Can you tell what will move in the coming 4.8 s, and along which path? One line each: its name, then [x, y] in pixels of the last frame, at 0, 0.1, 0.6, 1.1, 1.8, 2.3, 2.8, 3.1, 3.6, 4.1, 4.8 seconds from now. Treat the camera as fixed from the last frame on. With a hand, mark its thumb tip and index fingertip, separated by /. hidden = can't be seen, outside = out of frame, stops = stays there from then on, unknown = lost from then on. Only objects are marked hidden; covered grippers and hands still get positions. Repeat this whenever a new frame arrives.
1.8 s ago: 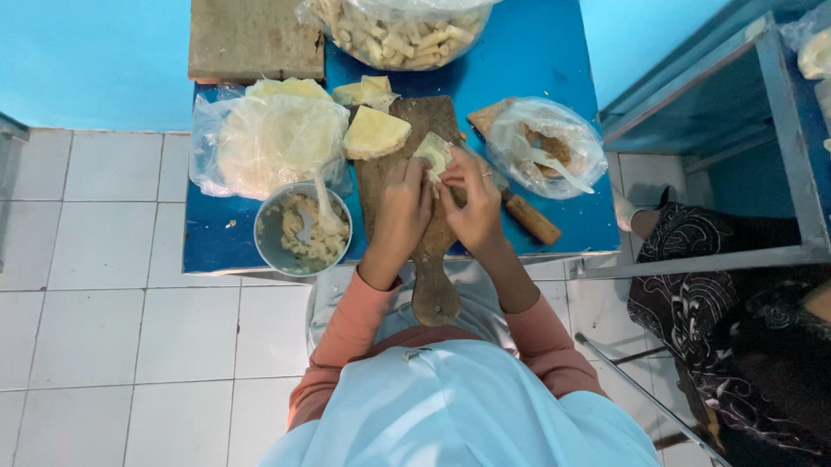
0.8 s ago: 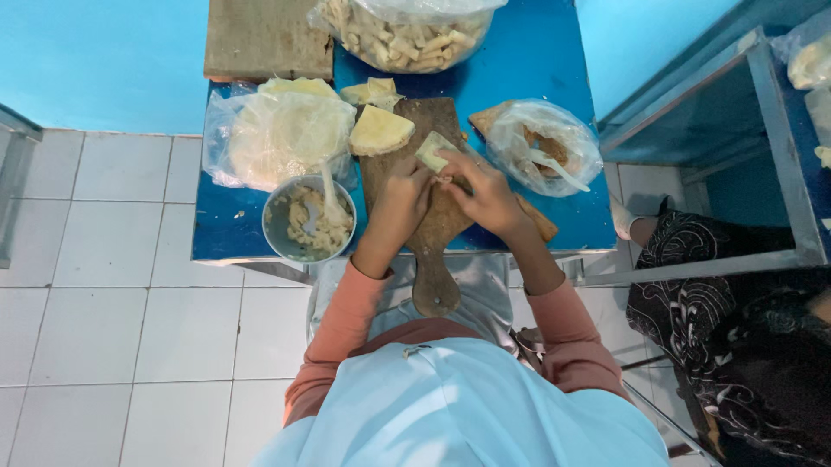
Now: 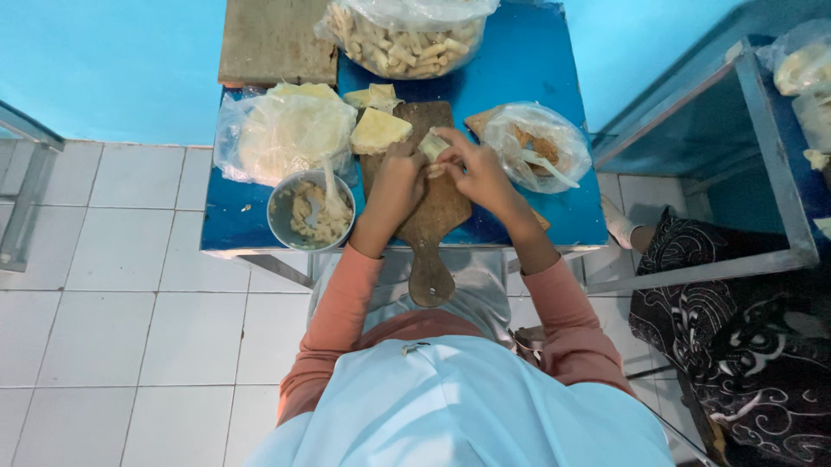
white plastic spoon: [548, 166] [548, 166] [548, 166] [548, 166] [548, 166] [548, 166] [545, 168] [553, 155] [544, 144] [566, 164] [468, 155]
left hand: [424, 169]/[427, 162] [424, 164]/[428, 158] [424, 161]/[426, 155] [419, 151]/[420, 133] [441, 173]/[414, 132] [427, 165]/[410, 142] [415, 172]/[400, 158] [412, 173]/[397, 158] [405, 168]/[399, 148] [411, 169]/[399, 145] [411, 165]/[405, 142]
right hand: [444, 166]/[435, 131] [443, 160]/[435, 124] [437, 168]/[428, 127] [435, 157]/[427, 122] [443, 171]/[446, 118] [494, 43]/outside [554, 185]/[569, 145] [566, 160]/[577, 132] [552, 155]/[557, 137] [586, 166]/[607, 150] [491, 153]/[501, 134]

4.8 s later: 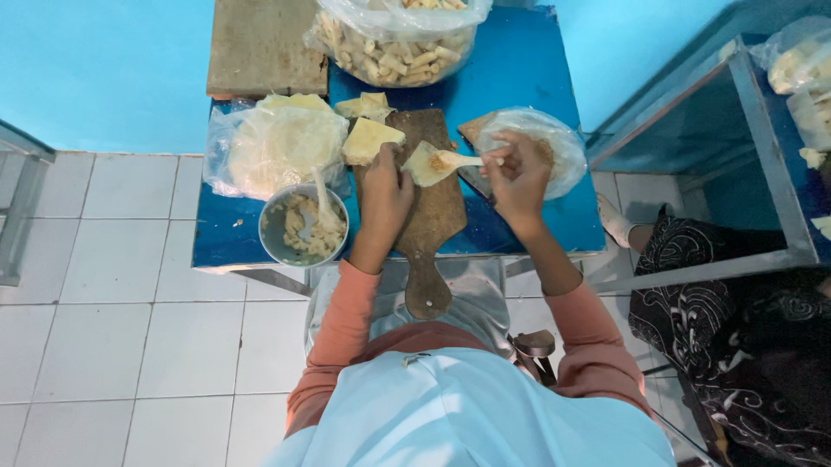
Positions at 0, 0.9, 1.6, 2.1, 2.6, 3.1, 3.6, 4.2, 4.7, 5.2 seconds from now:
pale yellow pastry wrapper: [427, 163] [434, 165] [433, 161] [429, 158] [428, 156] [427, 154] [425, 150] [425, 150] [422, 144] [416, 136]
white plastic spoon: [462, 161] [543, 157] [538, 170] stops
left hand: [406, 171]/[399, 149] [417, 167]/[418, 162] [424, 176]/[429, 166] [426, 172]/[428, 164] [426, 179]/[428, 170] [421, 158]/[423, 153] [421, 156]/[422, 153] [418, 150]/[421, 138] [414, 142]/[415, 131] [406, 134]/[400, 113]
right hand: [486, 157]/[495, 138] [568, 159]/[585, 129] [449, 163]/[454, 129] [440, 179]/[435, 137] [440, 170]/[431, 132] [441, 160]/[429, 125] [439, 159]/[419, 127] [435, 160]/[421, 122] [434, 152]/[420, 118] [429, 145]/[418, 101]

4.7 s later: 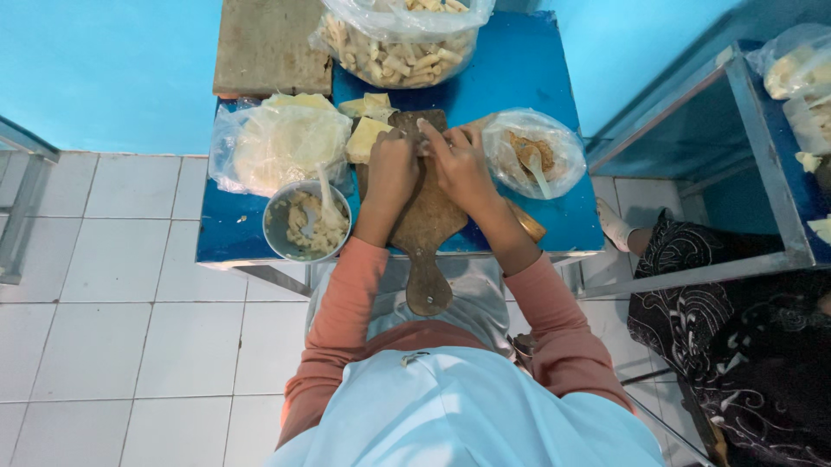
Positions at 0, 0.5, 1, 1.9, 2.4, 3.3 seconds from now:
pale yellow pastry wrapper: [423, 145] [418, 137] [421, 140] [426, 136] [661, 112] hidden
left hand: [415, 143]/[417, 133] [408, 135]/[403, 115] [409, 140]/[402, 116] [428, 146]/[420, 121] [456, 223]/[450, 194] [427, 206]/[427, 196]
right hand: [435, 153]/[422, 120] [430, 146]/[420, 103] [433, 143]/[425, 99] [431, 138]/[441, 90] [573, 105]/[613, 96] [415, 109]/[424, 71]

